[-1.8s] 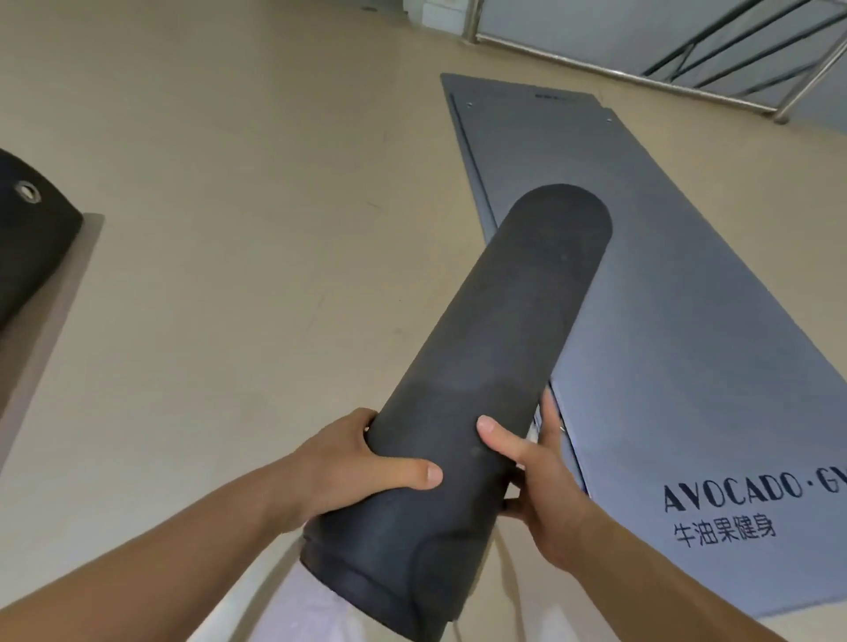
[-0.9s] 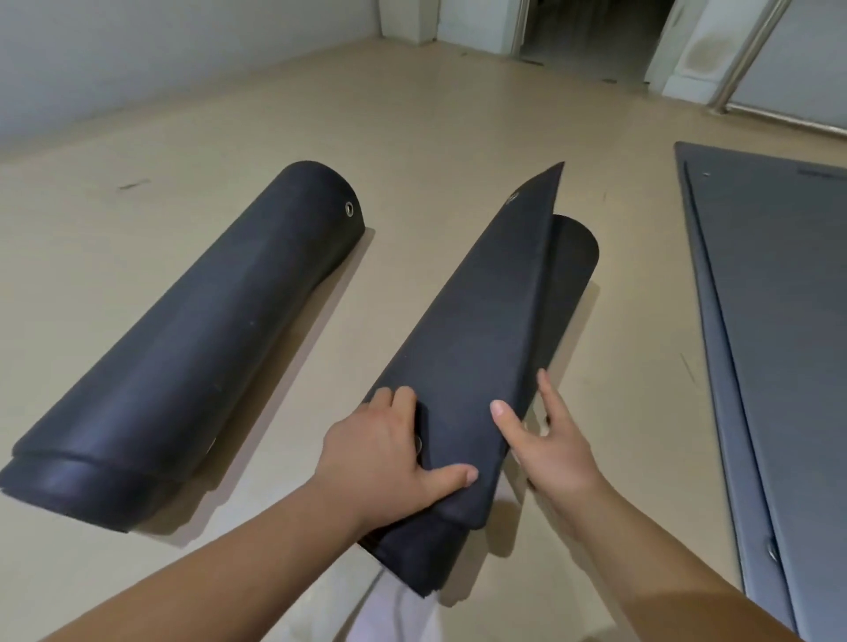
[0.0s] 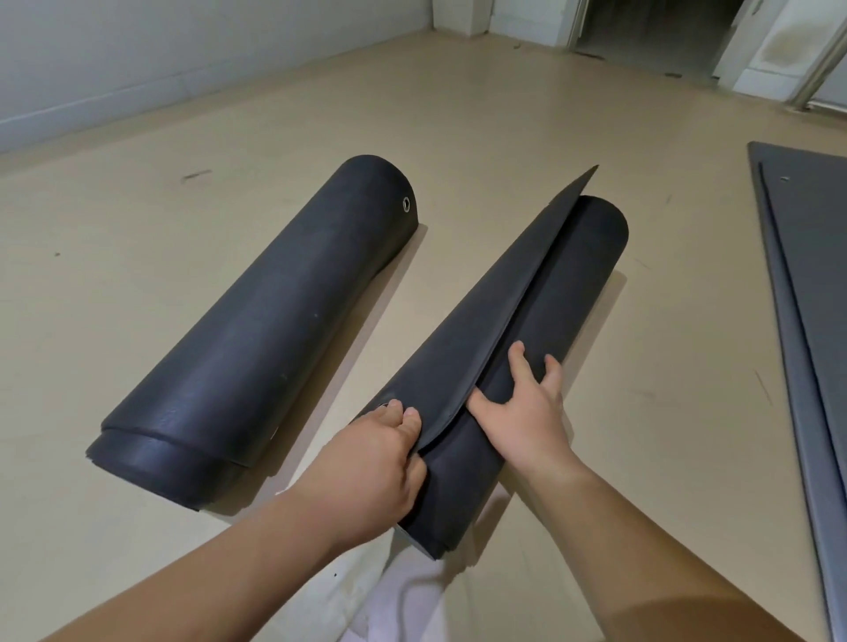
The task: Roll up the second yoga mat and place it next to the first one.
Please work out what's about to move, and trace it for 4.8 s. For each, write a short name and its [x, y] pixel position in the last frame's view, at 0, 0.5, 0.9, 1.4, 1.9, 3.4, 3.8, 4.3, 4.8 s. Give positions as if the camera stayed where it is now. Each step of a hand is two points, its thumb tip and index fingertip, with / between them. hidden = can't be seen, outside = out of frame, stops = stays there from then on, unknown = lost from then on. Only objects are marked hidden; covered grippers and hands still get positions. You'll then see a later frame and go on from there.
black and grey yoga mat: [500, 357] [486, 349] [455, 364] [417, 355] [372, 350] [360, 337] [360, 342] [343, 347] [386, 358]
left hand: [421, 443]/[416, 406] [456, 529]/[411, 400] [406, 522]/[403, 466] [420, 527]/[371, 449] [314, 515]/[286, 450] [246, 519]/[245, 470] [250, 522]/[236, 467] [203, 520]/[221, 494] [548, 490]/[561, 460]
right hand: [466, 380]/[516, 337] [488, 387]/[514, 384] [432, 397]/[469, 354] [397, 411]/[387, 383] [377, 450]/[379, 387] [290, 485]/[297, 418] [284, 486]/[292, 415] [345, 449]/[350, 410] [607, 488]/[611, 487]

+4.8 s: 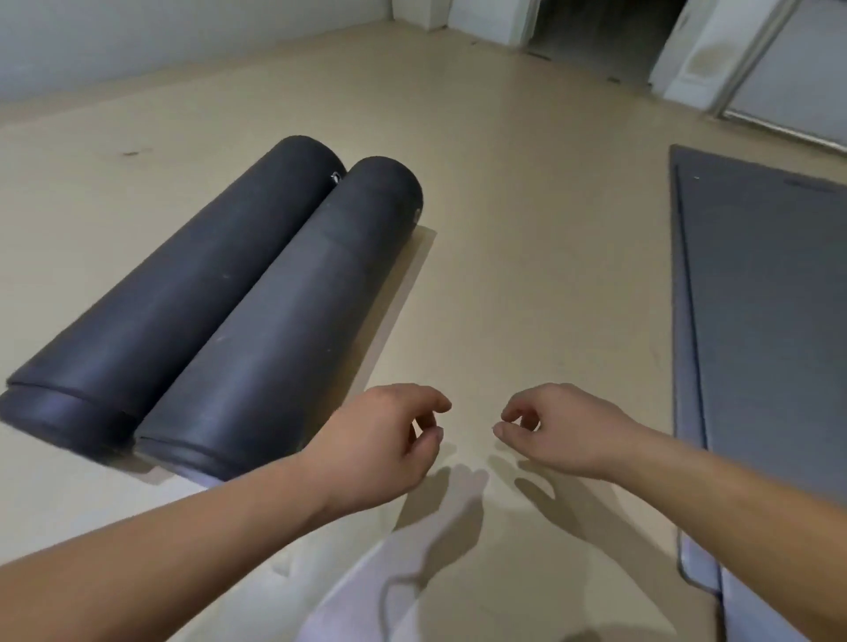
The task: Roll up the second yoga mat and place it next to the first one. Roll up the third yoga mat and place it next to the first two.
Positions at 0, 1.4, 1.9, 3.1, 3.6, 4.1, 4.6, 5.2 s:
black and grey yoga mat: [774, 338] outside outside outside outside outside outside outside
left hand: [437, 422]/[454, 400] outside [756, 603]/[743, 599] outside/[841, 616] outside/[825, 595] [796, 616]/[807, 554] [791, 565]/[798, 471] [755, 600]/[763, 528]
right hand: [493, 423]/[501, 426] outside outside outside outside outside outside outside

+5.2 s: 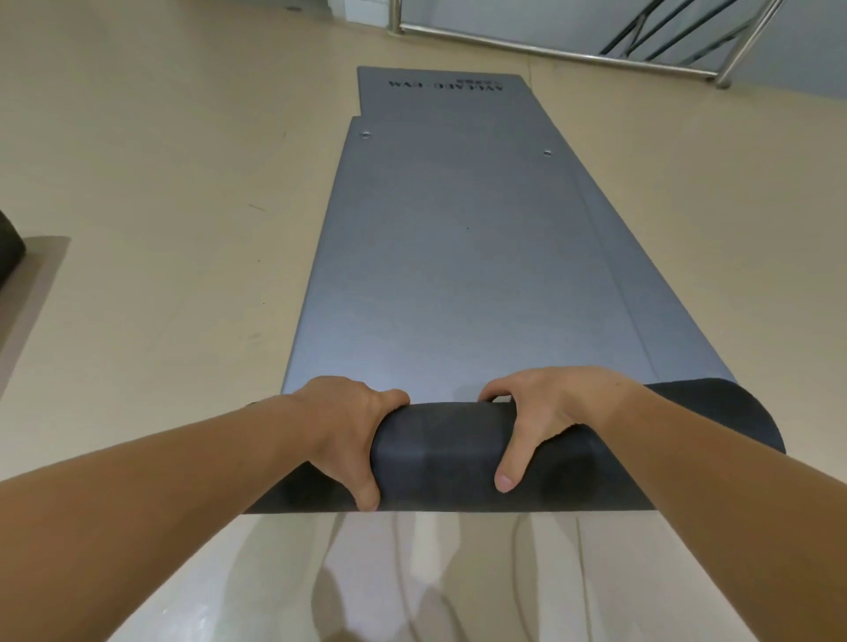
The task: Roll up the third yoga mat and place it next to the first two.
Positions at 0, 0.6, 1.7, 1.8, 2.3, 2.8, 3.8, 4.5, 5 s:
black and grey yoga mat: [457, 410] [474, 450] [486, 471] [488, 512] [475, 447] [467, 427] [466, 449] [453, 392] [447, 377]
left hand: [380, 507]/[405, 423] [379, 497]/[403, 396] [392, 562]/[437, 467] [379, 599]/[433, 498] [409, 562]/[406, 439] [392, 519]/[403, 407] [393, 583]/[389, 421] [386, 447]/[371, 359] [355, 441]/[364, 352]
right hand: [503, 490]/[478, 416] [481, 542]/[488, 417] [536, 575]/[506, 462] [552, 598]/[506, 491] [467, 395]/[487, 348] [485, 518]/[470, 387] [456, 375]/[478, 344] [456, 429]/[444, 317] [458, 441]/[454, 325]

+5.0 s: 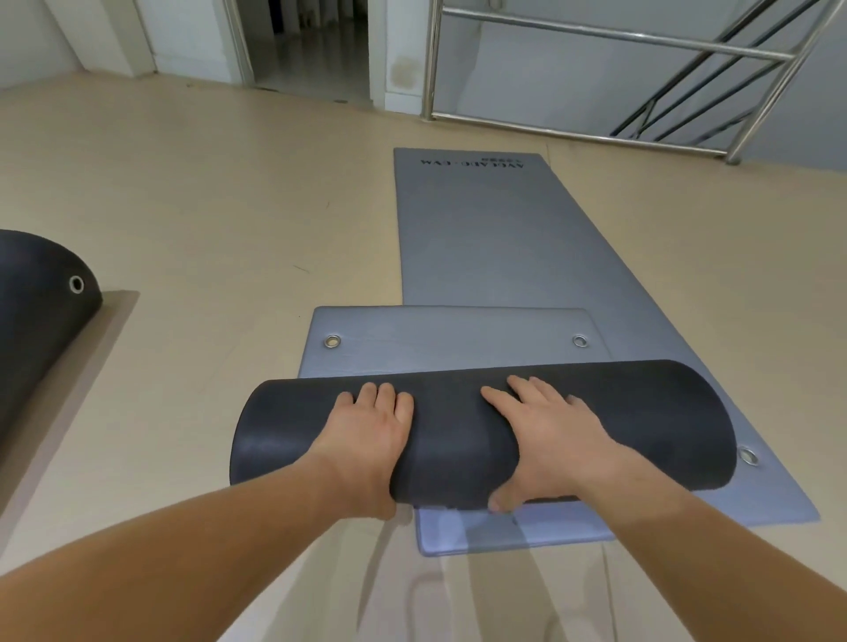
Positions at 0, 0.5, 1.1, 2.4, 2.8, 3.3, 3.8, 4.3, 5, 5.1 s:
black and grey yoga mat: [476, 434] [534, 579] [476, 519] [229, 463] [107, 419] [96, 425] outside outside outside outside
left hand: [387, 495]/[398, 406] outside/[436, 603] [400, 614]/[370, 508] [158, 490]/[156, 482] [107, 517]/[103, 451] [94, 488]/[98, 446] outside outside outside outside
right hand: [488, 499]/[483, 384] [571, 628]/[510, 479] [427, 445]/[457, 419] [258, 421]/[287, 376] [176, 415]/[209, 366] [159, 400]/[222, 400] outside outside/[95, 418] outside outside

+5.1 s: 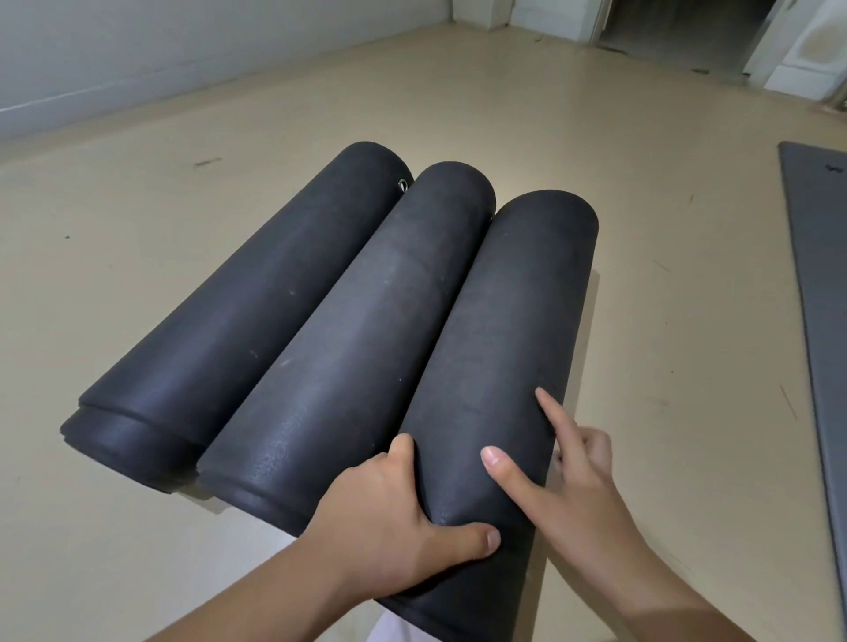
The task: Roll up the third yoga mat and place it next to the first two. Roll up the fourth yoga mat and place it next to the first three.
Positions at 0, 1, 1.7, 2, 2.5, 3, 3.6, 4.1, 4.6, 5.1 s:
black and grey yoga mat: [492, 390] [510, 417] [523, 404] [539, 419] [546, 430] outside stops
black and grey yoga mat: [826, 304] [826, 304] [826, 304] [826, 304] [826, 304] [826, 304] outside outside outside outside
left hand: [505, 535]/[430, 473] [529, 568]/[449, 421] [492, 526]/[423, 397] [512, 542]/[445, 413] [516, 509]/[478, 410] [843, 602]/[823, 508] outside outside outside outside
right hand: [488, 453]/[538, 385] [519, 467]/[565, 427] unknown

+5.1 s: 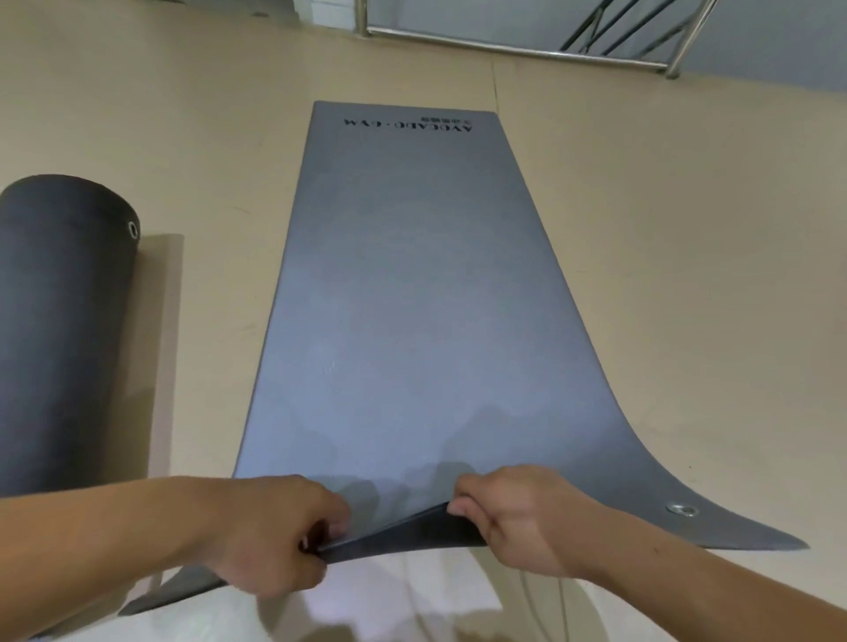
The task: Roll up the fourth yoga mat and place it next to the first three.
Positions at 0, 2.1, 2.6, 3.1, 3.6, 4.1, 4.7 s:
black and grey yoga mat: [417, 304] [410, 424] [409, 398] [405, 385] [403, 405] [378, 364] [378, 354]
left hand: [319, 570]/[325, 563] [334, 552]/[369, 477] [343, 538]/[371, 434] [338, 480]/[374, 419] [341, 458]/[340, 418] [324, 470]/[354, 374] [322, 410]/[345, 340]
right hand: [448, 496]/[465, 505] [471, 538]/[441, 505] [429, 427]/[434, 375] [457, 476]/[445, 392] [469, 457]/[439, 387] [411, 405]/[412, 367] [406, 432]/[399, 345]

